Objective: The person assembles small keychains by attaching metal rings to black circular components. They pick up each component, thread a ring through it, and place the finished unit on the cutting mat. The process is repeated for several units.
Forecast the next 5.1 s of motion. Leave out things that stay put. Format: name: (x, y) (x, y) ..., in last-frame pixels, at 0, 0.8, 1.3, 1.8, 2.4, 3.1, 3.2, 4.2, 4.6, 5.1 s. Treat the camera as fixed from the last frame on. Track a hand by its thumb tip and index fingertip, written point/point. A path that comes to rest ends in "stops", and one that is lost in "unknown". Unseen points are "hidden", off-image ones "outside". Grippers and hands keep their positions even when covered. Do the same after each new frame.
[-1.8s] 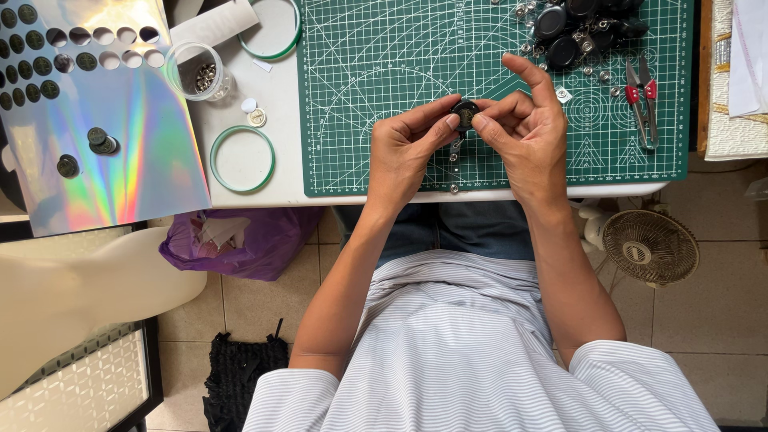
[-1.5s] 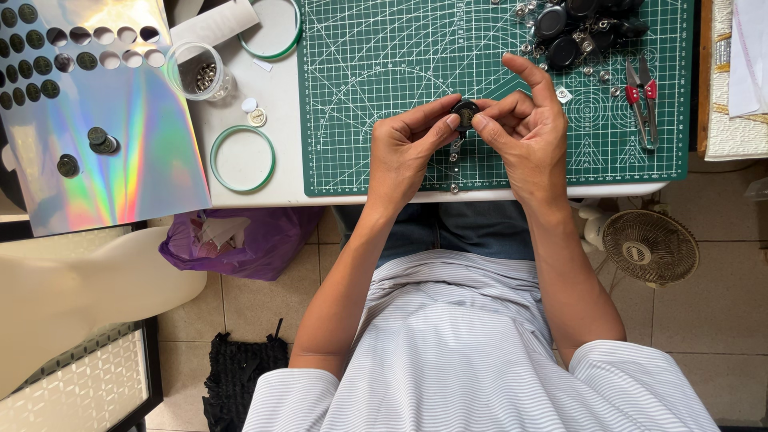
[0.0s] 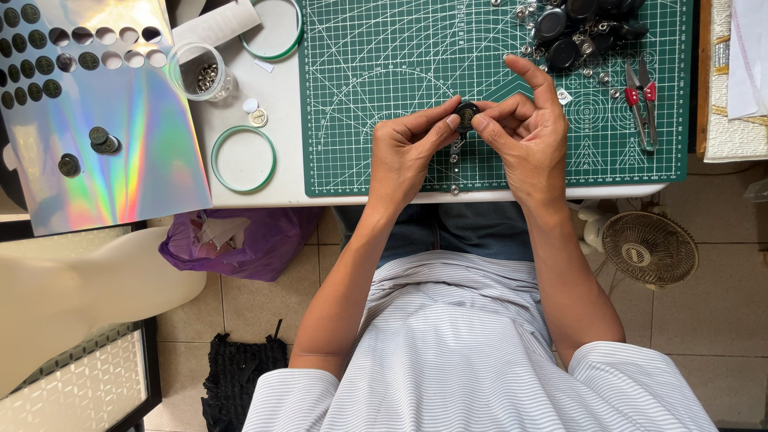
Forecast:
right hand: (475, 119)/(509, 60) (471, 120)/(508, 62) (472, 118)/(509, 60) (473, 119)/(511, 61) (473, 119)/(511, 60) (477, 120)/(518, 67) (479, 118)/(520, 66) (479, 114)/(477, 98) (489, 112)/(477, 103) (473, 118)/(472, 104)

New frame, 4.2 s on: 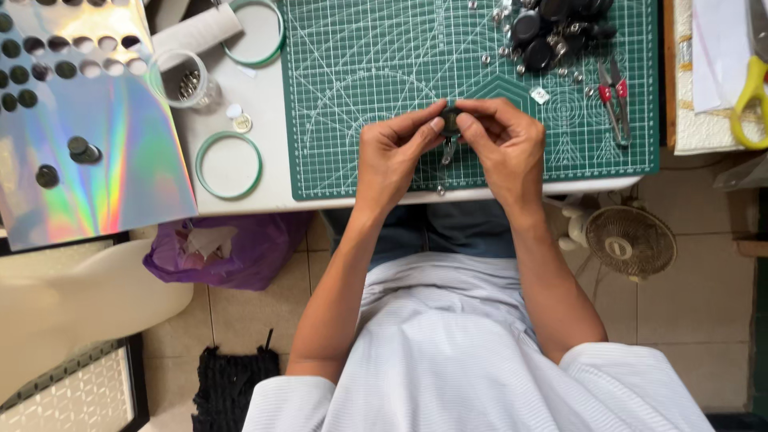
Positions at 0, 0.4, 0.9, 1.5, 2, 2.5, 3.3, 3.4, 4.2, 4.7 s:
right hand: (461, 116)/(458, 100) (470, 113)/(459, 105) (455, 120)/(454, 106) (451, 129)/(452, 101) (452, 126)/(452, 103) (455, 118)/(455, 110) (472, 109)/(457, 103) (469, 117)/(458, 102) (459, 125)/(455, 101) (455, 122)/(454, 97)

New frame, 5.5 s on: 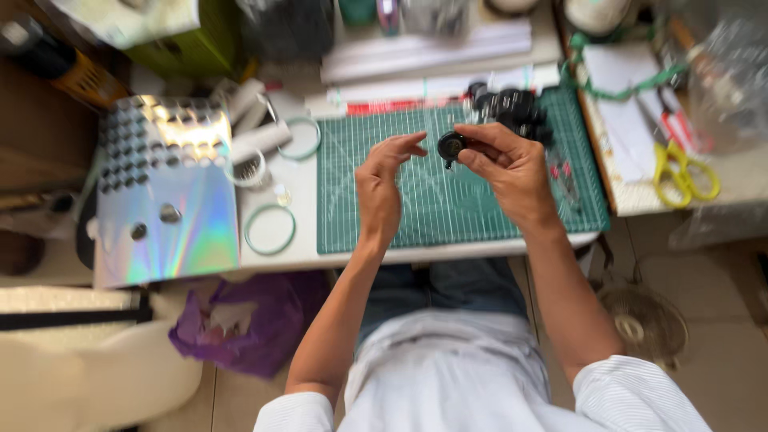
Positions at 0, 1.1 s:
black round badge reel with metal clip: (451, 148) (470, 112)
left hand: (394, 149)/(423, 141) (469, 140)/(466, 86)
right hand: (461, 158)/(459, 130) (485, 126)/(483, 86)

